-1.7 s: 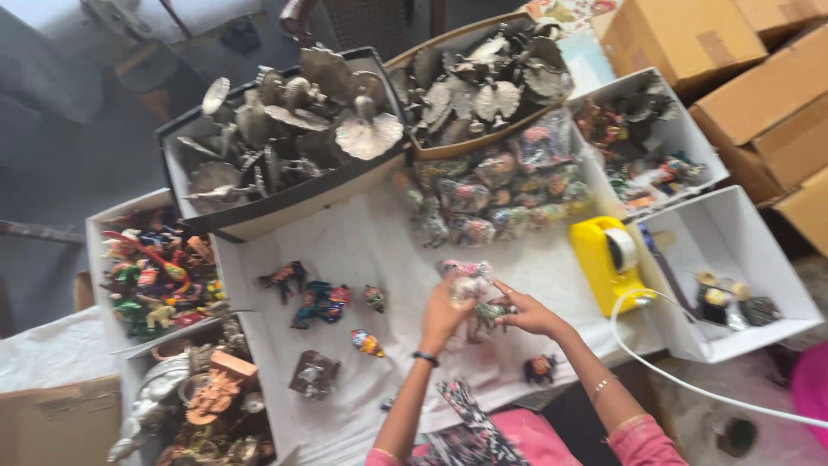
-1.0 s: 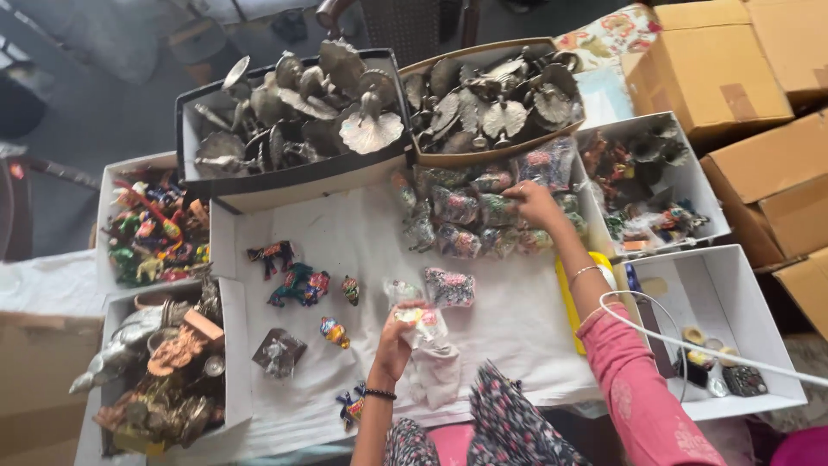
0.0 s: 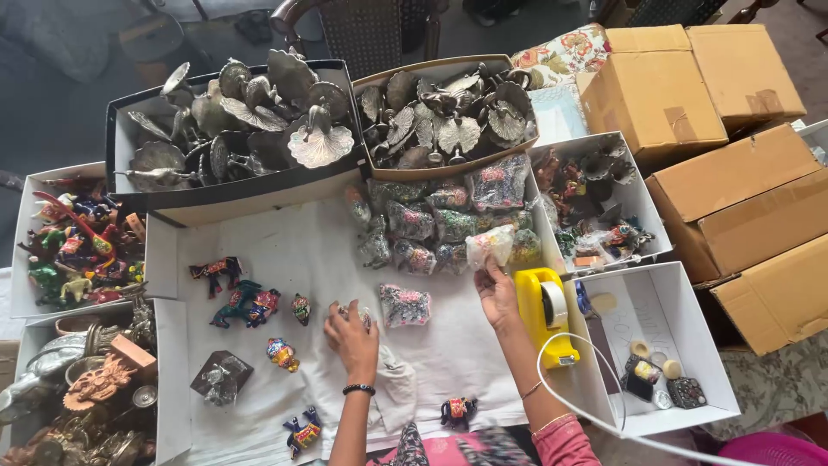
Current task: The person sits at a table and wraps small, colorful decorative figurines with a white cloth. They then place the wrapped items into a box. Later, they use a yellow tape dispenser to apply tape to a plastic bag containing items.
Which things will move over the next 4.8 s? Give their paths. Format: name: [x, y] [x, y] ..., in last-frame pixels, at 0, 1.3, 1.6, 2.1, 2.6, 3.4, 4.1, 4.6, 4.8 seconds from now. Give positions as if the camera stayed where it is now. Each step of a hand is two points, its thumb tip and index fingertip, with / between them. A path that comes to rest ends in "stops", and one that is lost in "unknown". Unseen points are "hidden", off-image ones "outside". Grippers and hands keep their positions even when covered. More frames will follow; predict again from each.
bubble-wrapped green and pink figurine: [354, 317] [424, 257] [409, 199] [405, 197] [415, 183] [410, 196] stops
bubble-wrapped black and pink figurine: [405, 306] [409, 312] [409, 310] [410, 313] [410, 310] [409, 311] [454, 192] [463, 196] [463, 196]
left hand: [374, 325]/[355, 303] [418, 332]/[402, 282] [407, 338]/[399, 292] [399, 329]/[396, 294] [397, 326]/[397, 294] [400, 319]/[389, 289] [362, 356]/[357, 341] [260, 326]/[263, 320] [221, 300]/[212, 287]
right hand: [492, 259]/[489, 256] [438, 253]/[435, 246] [422, 195]/[427, 190] [420, 204]/[414, 184] [427, 192]/[429, 186] [420, 317]/[416, 297] [459, 191]/[460, 180] [402, 302]/[396, 297] [390, 314]/[384, 305]

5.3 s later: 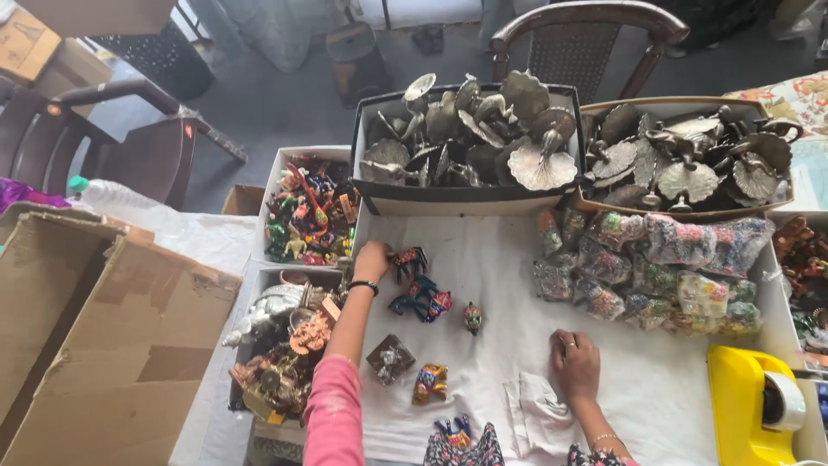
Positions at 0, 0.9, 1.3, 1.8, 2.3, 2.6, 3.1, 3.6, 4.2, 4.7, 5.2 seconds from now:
black and orange painted animal figurine: [408, 260] [377, 230] stops
teal painted animal figurine: [417, 296] [417, 296] [417, 296] [417, 296] [417, 296] [416, 299] [412, 263] [405, 230] [404, 231] [403, 232] [395, 234]
left hand: [389, 260]/[389, 251] [372, 246]/[366, 237] [378, 243]/[372, 234] [387, 251]/[379, 238] [404, 293]/[397, 282] [409, 320]/[400, 302] [415, 281]/[397, 278] [407, 249]/[401, 245] [413, 254]/[397, 235] [405, 253]/[395, 236] [398, 252]/[390, 244]

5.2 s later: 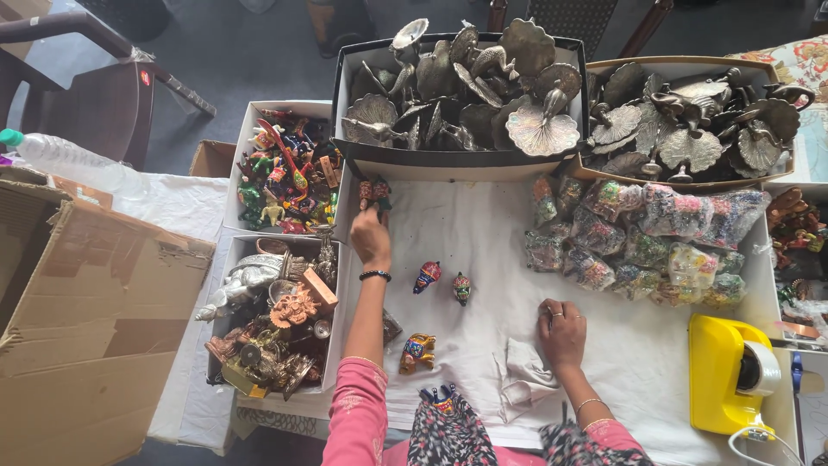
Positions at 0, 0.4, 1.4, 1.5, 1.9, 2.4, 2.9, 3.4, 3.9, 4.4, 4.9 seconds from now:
blue and pink painted elephant figurine: [428, 274] [428, 274] [428, 274] [428, 274] [428, 274] [428, 277] [394, 198] [390, 188] [389, 195] stops
small green painted figurine: [462, 289] [462, 289] [462, 289] [462, 289] [462, 289] [462, 289] [462, 289] [462, 289] [462, 289] [432, 239] [415, 194]
left hand: [385, 213]/[377, 204] [375, 211]/[365, 203] [386, 219]/[371, 209] [385, 219]/[369, 209] [375, 216]/[361, 208] [432, 283]/[408, 272] [396, 206]/[389, 207] [386, 195]/[383, 204] [397, 216]/[384, 224] [442, 240]/[433, 237] [419, 195]/[410, 189]

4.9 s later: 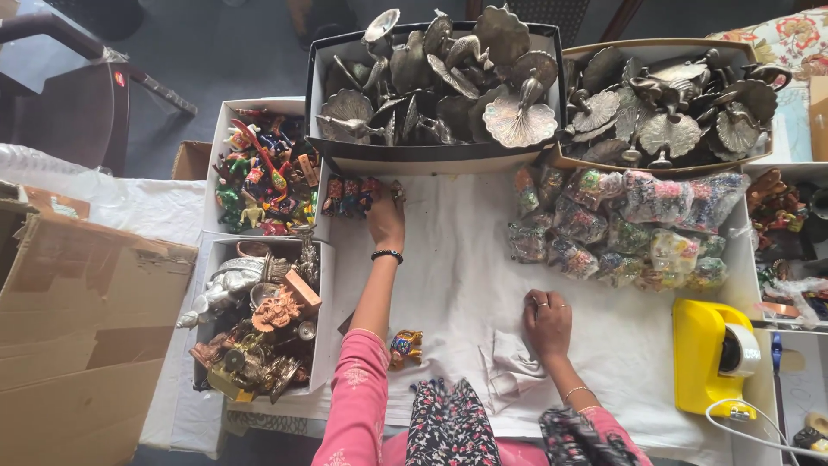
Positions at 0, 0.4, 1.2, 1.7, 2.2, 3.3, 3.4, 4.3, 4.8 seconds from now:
yellow painted elephant figurine: [406, 347] [406, 347] [425, 349] [422, 348] [424, 212] [483, 355] [488, 359] [525, 350] [538, 313]
small white cloth: [514, 366] [514, 366] [514, 366] [514, 366] [514, 366] [511, 378] [514, 376] [550, 350] [577, 331]
left hand: [399, 194]/[390, 188] [420, 246]/[408, 234] [433, 361]/[419, 325] [434, 356]/[418, 334] [430, 223]/[422, 213] [463, 352]/[475, 341] [470, 355]/[480, 340] [515, 349]/[525, 336] [547, 313]/[545, 304]
right hand: [531, 304]/[530, 296] [533, 304]/[533, 296] [534, 308]/[534, 302] [533, 308]/[532, 300] [535, 307]/[534, 299] [505, 358]/[514, 326] [509, 410]/[496, 377] [542, 328]/[533, 319] [580, 333]/[571, 313]

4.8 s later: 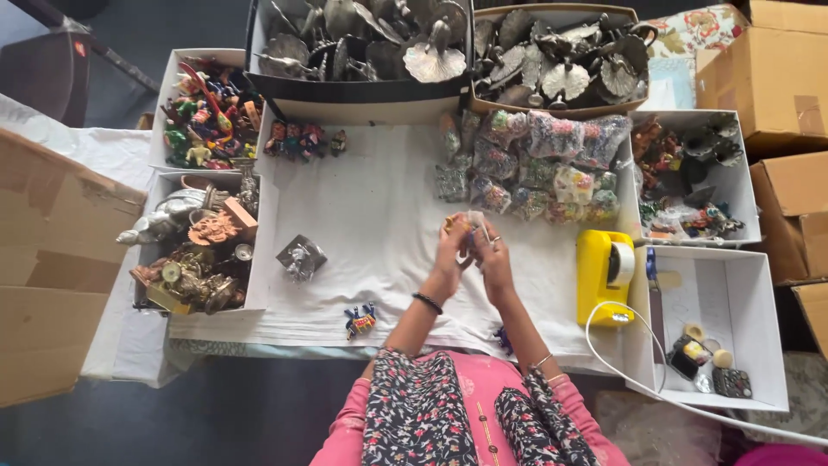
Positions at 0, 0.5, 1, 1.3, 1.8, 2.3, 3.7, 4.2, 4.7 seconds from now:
yellow painted elephant figurine: [453, 225] [455, 257] [436, 235] [369, 149] [360, 138] stops
small white cloth: [476, 228] [469, 264] [456, 271] [451, 282] [444, 280] hidden hidden hidden hidden
left hand: [458, 222]/[460, 219] [462, 254]/[458, 254] [434, 232]/[430, 231] [374, 153]/[365, 157] [366, 142]/[354, 136] [260, 113]/[228, 109] [207, 129]/[198, 135] [220, 114]/[196, 105] [209, 114]/[196, 112]
right hand: [480, 232]/[475, 218] [483, 234]/[479, 252] [467, 230]/[449, 251] [444, 245]/[448, 267] [436, 246]/[443, 265] [436, 255]/[439, 272] [440, 271]/[439, 276] unknown

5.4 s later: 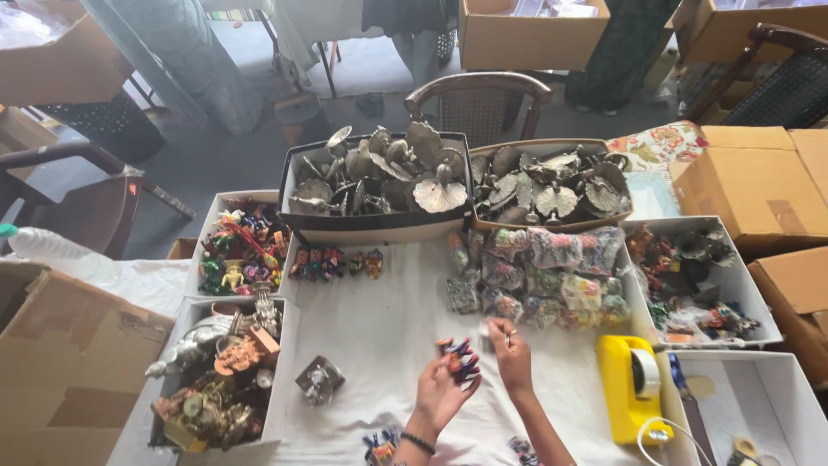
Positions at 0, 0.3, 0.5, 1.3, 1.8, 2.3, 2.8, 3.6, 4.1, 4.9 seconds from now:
small white cloth: [492, 333] [447, 346] [451, 351] [473, 369] [486, 379] [464, 368] [442, 363] [443, 346] [460, 334] hidden
dark blue and red painted animal figurine: [459, 362] [462, 346] [434, 348] [467, 388] [482, 402] [439, 390] hidden hidden [462, 365] [479, 363]
left hand: [447, 358]/[456, 339] [440, 351]/[461, 340] [426, 352]/[445, 340] [457, 378]/[460, 368] [481, 385]/[482, 368] [424, 373]/[436, 371] [435, 370]/[457, 355] [430, 344]/[463, 336] [456, 350]/[461, 347] [497, 366]/[481, 346]
right hand: [494, 327]/[486, 326] [455, 380]/[439, 361] [448, 380]/[437, 355] [485, 333]/[486, 354] [487, 344]/[476, 366] [475, 357]/[476, 382] [457, 385]/[449, 360] [448, 357]/[443, 334] [479, 327]/[465, 325] [481, 352]/[471, 355]

